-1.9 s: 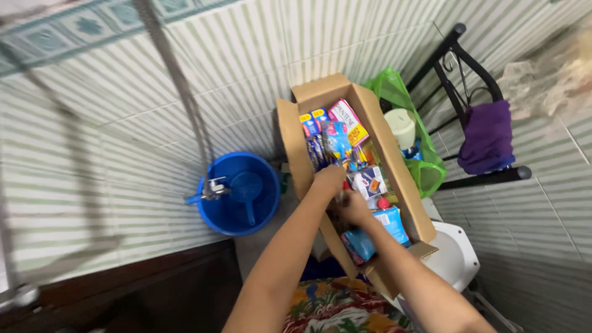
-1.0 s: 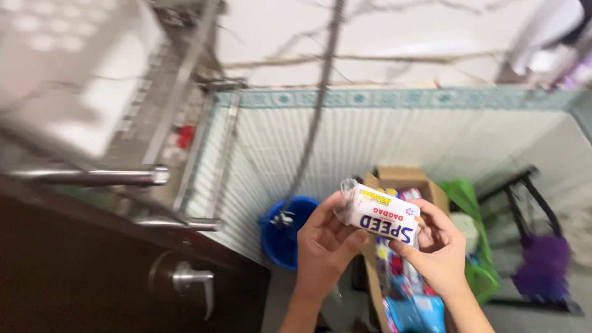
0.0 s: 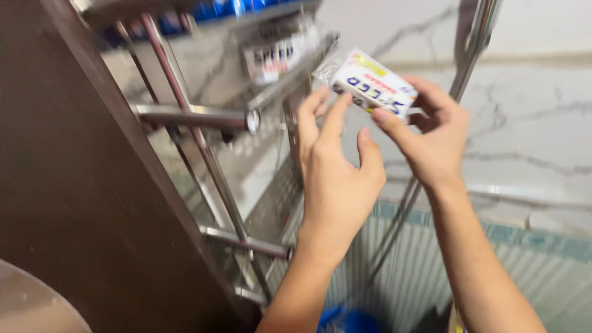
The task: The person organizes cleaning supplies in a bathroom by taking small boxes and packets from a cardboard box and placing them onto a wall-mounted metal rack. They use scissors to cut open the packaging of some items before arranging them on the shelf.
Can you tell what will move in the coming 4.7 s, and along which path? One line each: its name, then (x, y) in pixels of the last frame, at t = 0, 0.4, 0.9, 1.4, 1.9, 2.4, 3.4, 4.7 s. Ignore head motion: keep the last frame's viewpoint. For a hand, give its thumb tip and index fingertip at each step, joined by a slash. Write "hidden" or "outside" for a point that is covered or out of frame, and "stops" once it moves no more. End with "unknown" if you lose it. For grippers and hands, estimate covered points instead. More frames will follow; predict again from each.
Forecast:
white Speed detergent bar: (372, 85) (301, 3) (290, 12) (280, 20) (269, 28) stops
left hand: (365, 134)/(347, 93) (330, 51)/(300, 14) (305, 30)/(294, 29) (306, 29)/(288, 22) (369, 78)/(328, 45) (452, 293)/(446, 270) outside outside
right hand: (377, 115)/(397, 82) (320, 37)/(322, 22) (295, 27)/(301, 21) (297, 28)/(305, 12) (360, 47)/(366, 35) (532, 318)/(526, 317) outside outside

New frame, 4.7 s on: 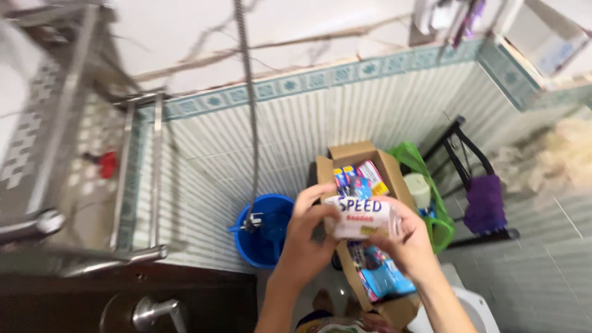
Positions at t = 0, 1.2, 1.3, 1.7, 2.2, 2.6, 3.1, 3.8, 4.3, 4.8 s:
white Speed detergent bar: (361, 217) hidden hidden hidden hidden hidden hidden hidden outside outside
right hand: (369, 238)/(372, 199) outside outside outside outside outside outside outside (410, 149)/(406, 148) (414, 264)/(411, 254)

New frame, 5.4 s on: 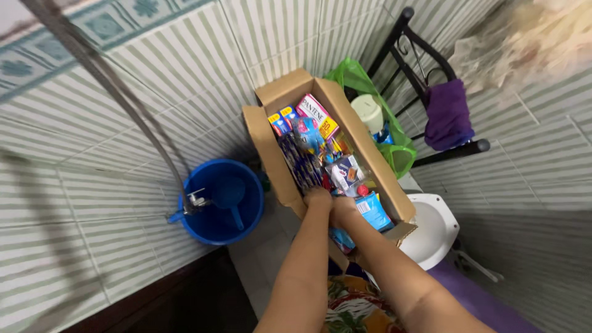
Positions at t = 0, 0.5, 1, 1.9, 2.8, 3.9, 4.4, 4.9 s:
white Speed detergent bar: hidden hidden hidden (334, 176) outside hidden hidden hidden
white Speed detergent bar: hidden hidden hidden (338, 230) outside hidden hidden hidden
left hand: (329, 194)/(323, 194) (330, 190)/(319, 189) (325, 204)/(321, 197) (307, 226)/(289, 193) outside unknown
right hand: (327, 218)/(330, 212) (322, 214)/(327, 203) (327, 216)/(330, 208) (342, 201)/(332, 175) outside unknown

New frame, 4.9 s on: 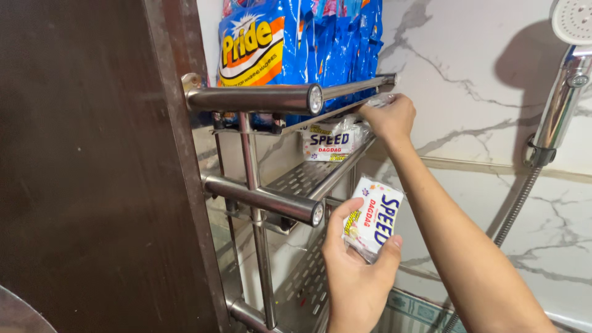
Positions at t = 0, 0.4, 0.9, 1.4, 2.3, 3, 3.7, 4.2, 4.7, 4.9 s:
white Speed detergent bar: (374, 217) (370, 216) (372, 216) (371, 215) (410, 153) (380, 114) (352, 116) hidden hidden hidden
left hand: (398, 239)/(367, 201) (394, 238)/(363, 201) (394, 238)/(364, 201) (393, 236)/(364, 200) (420, 207)/(367, 152) (406, 221)/(380, 181) (402, 222)/(379, 186) (400, 223)/(380, 190) (390, 222)/(368, 190) (372, 215)/(354, 191)
right hand: (356, 106)/(380, 108) (355, 105)/(372, 107) (355, 101)/(372, 107) (363, 106)/(368, 107) (451, 141)/(444, 145) (407, 103)/(402, 108) (352, 117)/(365, 120) (349, 114)/(360, 120) (343, 135)/(366, 117) (342, 141)/(361, 127)

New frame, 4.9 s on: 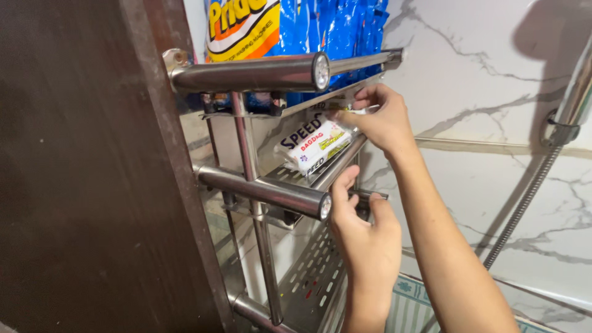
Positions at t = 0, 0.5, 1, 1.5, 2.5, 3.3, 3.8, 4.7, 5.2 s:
white Speed detergent bar: (313, 143) (313, 143) (305, 140) (321, 131) (305, 135) (320, 131) (319, 133) stops
left hand: (374, 196)/(353, 170) (338, 190)/(321, 184) (391, 197)/(375, 160) (376, 192)/(344, 163) (357, 165)/(334, 135) (372, 180)/(360, 165) (358, 172)/(340, 155) (360, 171)/(341, 154) (362, 170)/(343, 146)
right hand: (339, 118)/(359, 102) (339, 109)/(346, 108) (323, 123)/(330, 124) (346, 92)/(351, 103) (355, 89)/(359, 104) (334, 125)/(343, 103) (327, 119)/(345, 106) (322, 122)/(335, 102) (322, 122)/(341, 104)

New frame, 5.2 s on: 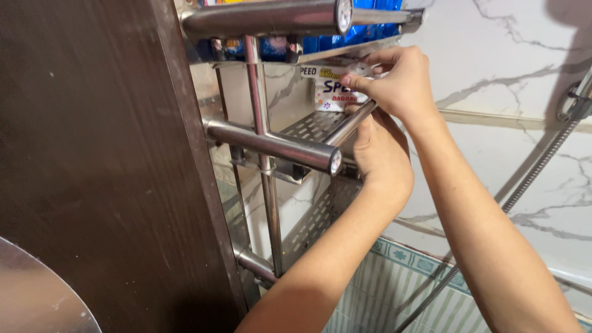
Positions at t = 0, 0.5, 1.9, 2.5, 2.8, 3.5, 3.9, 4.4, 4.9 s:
left hand: (384, 133)/(366, 107) (393, 151)/(372, 112) outside outside outside outside outside outside outside
right hand: (346, 81)/(367, 64) (399, 59)/(399, 54) outside outside outside outside outside outside outside

